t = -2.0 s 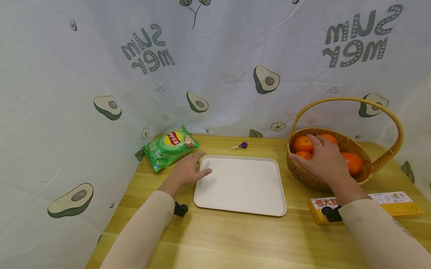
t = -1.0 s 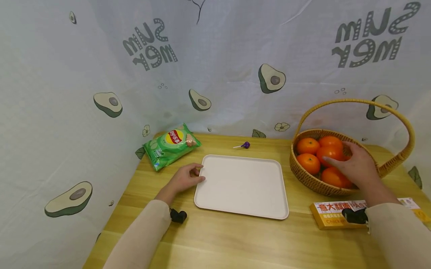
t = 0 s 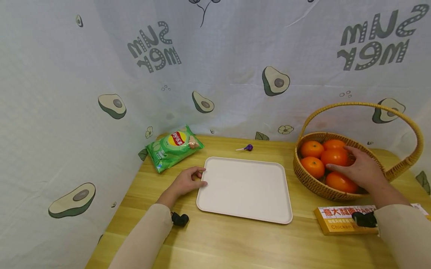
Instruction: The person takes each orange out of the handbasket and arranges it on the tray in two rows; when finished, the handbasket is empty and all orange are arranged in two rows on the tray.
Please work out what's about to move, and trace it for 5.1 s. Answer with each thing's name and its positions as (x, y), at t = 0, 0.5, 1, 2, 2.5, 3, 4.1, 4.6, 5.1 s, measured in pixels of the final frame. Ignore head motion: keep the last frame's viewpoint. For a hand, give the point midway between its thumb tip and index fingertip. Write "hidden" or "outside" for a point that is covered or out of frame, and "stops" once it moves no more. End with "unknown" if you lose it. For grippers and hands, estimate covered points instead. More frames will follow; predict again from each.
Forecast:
orange: (335, 158) (335, 159) (335, 160) (332, 152) (313, 146) (280, 148) (226, 159) (217, 160) (212, 159)
right hand: (349, 156) (350, 157) (349, 158) (342, 150) (322, 146) (287, 148) (232, 159) (222, 160) (218, 158)

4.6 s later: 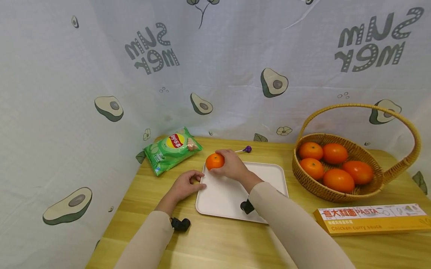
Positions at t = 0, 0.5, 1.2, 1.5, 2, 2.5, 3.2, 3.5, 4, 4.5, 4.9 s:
right hand: (221, 162) (217, 160) (216, 160) (221, 155) (262, 154) (302, 158) (320, 166) stops

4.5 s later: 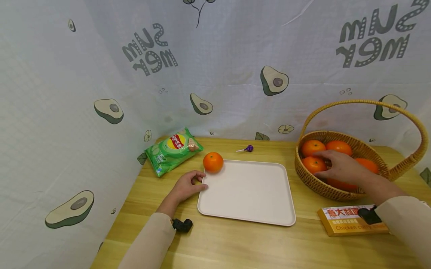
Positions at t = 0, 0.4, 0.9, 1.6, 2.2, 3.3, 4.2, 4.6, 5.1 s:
orange: (314, 166) (314, 166) (317, 163) (303, 154) (265, 164) (245, 164) stops
right hand: (322, 166) (323, 166) (326, 162) (312, 154) (273, 163) (252, 162) stops

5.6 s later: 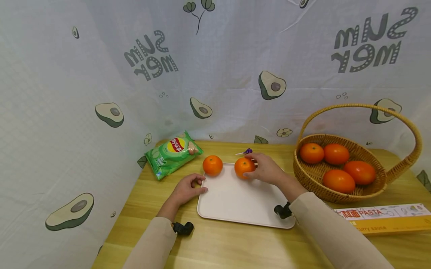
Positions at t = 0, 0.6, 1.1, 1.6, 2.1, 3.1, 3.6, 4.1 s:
right hand: (252, 167) (270, 165) (311, 165) (341, 176) (341, 179) stops

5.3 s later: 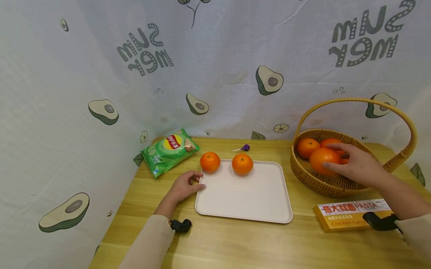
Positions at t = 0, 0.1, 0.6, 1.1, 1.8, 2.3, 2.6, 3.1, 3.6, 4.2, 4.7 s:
orange: (325, 161) (322, 161) (305, 159) (291, 160) (280, 161) (274, 166) stops
right hand: (334, 156) (330, 156) (313, 154) (296, 155) (284, 153) (277, 162) (275, 162) (278, 161) (278, 160) (296, 148) (318, 140)

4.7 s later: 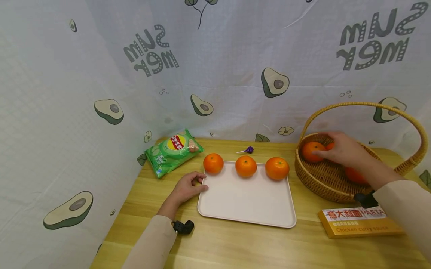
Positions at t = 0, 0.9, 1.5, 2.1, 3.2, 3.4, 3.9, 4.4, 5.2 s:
orange: (312, 152) (313, 151) (312, 150) (312, 150) (311, 150) (311, 150) (311, 146) (314, 143) (300, 156)
right hand: (324, 144) (320, 148) (320, 149) (320, 150) (319, 150) (318, 150) (318, 147) (321, 144) (306, 156)

